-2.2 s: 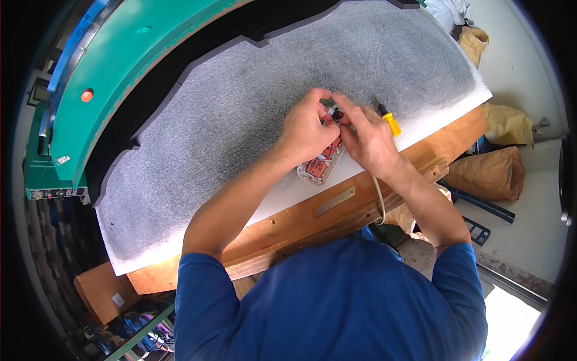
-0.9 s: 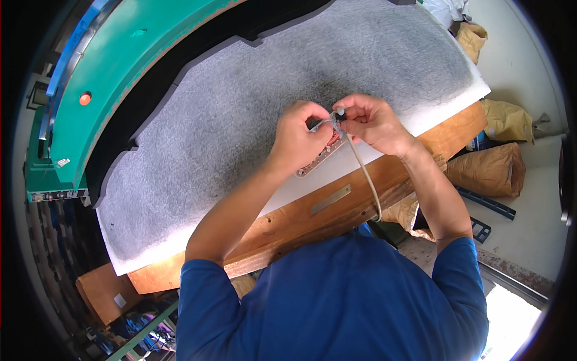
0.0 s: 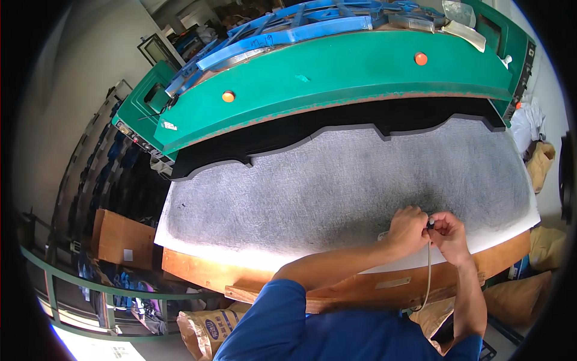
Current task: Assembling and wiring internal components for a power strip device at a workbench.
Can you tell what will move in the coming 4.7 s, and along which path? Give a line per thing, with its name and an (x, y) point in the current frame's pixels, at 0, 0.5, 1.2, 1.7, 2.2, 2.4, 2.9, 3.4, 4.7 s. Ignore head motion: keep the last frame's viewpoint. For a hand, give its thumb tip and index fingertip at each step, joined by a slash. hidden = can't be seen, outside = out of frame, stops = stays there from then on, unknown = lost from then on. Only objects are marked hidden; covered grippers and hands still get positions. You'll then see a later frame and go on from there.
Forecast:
opened white power strip with cord: (404, 240) (403, 240) (402, 243) (402, 247) (403, 248) (404, 249) (403, 248) (402, 255) (398, 258)

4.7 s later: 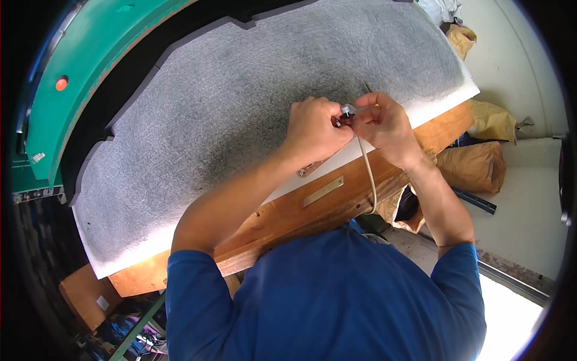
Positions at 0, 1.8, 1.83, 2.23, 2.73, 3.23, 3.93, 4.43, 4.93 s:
opened white power strip with cord: (317, 162) (321, 149) (321, 148) (321, 148) (321, 150) stops
small black switch with silver cap: (346, 114) (330, 94) stops
left hand: (346, 125)/(337, 121) (336, 133)/(337, 132) stops
right hand: (356, 125)/(357, 107) (352, 129)/(352, 109) (352, 129)/(352, 109) (350, 130)/(351, 110) (349, 131)/(349, 111) (347, 136)/(348, 114) (350, 140)/(352, 110) (354, 139)/(355, 111) (355, 141)/(352, 119)

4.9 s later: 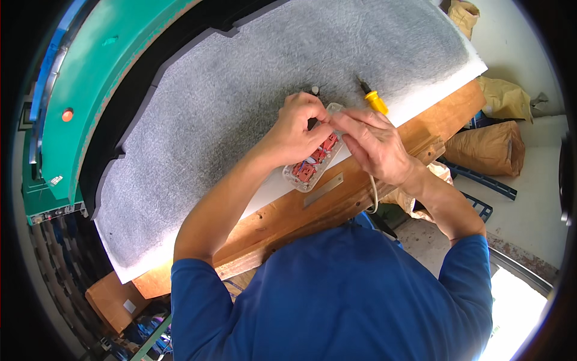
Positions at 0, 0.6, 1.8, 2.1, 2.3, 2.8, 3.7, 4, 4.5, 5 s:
opened white power strip with cord: (317, 152) (318, 152) (323, 155) (318, 151) (318, 151) (318, 150) (318, 155) (321, 150) (349, 148) (300, 147)
left hand: (328, 128)/(324, 124) (331, 128)/(325, 123) (333, 128)/(333, 123) (330, 124)/(332, 120) (331, 128)/(332, 124) (328, 129)/(330, 123) (331, 131)/(321, 129) (330, 128)/(324, 125) (346, 140)/(342, 136) (298, 136)/(296, 136)
right hand: (349, 136)/(338, 115) (347, 132)/(351, 95) (348, 129)/(351, 99) (348, 129)/(351, 100) (348, 129)/(351, 100) (349, 128)/(347, 102) (344, 126)/(344, 103) (357, 170)/(366, 130) (369, 231)/(372, 208) (380, 200)/(373, 179)

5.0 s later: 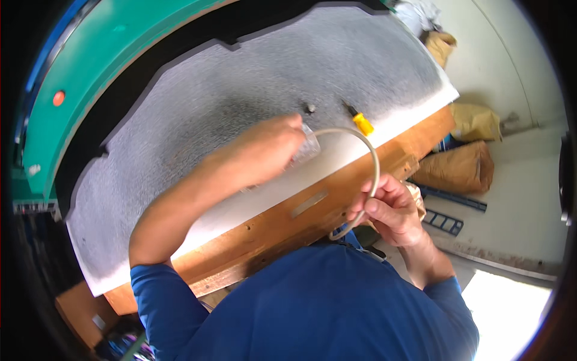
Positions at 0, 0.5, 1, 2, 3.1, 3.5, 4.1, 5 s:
opened white power strip with cord: (293, 159) (298, 166) (292, 166) (279, 159) (276, 153) (273, 161) (273, 156) (283, 156)
left hand: (293, 149)/(290, 149) (300, 159)/(301, 149) (289, 155)/(293, 146) (288, 146)/(287, 146) (288, 157)/(280, 136) (285, 171)/(278, 150) (283, 165)/(281, 149) (287, 150)/(283, 144)
right hand: (369, 204)/(362, 186) (372, 126)/(366, 109) (305, 140)/(303, 135) (301, 135)/(300, 132) (302, 135)/(299, 127) (299, 142)/(293, 136) (296, 141)/(296, 137) (300, 149)/(292, 143)

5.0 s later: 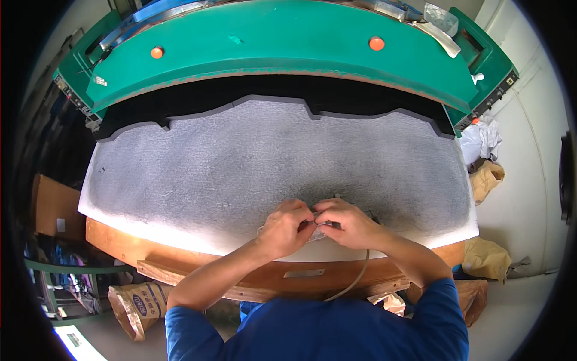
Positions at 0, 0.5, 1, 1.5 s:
opened white power strip with cord: (307, 229) (295, 230) stops
piece of green tape: (235, 40) (234, 41) (233, 39) (325, 149)
left hand: (311, 225)/(311, 219) (245, 46)/(234, 51) (238, 44)/(234, 52) (319, 163)/(321, 161)
right hand: (322, 230)/(319, 222) (342, 219)/(340, 207) (350, 212)/(348, 200) (328, 167)/(326, 155)

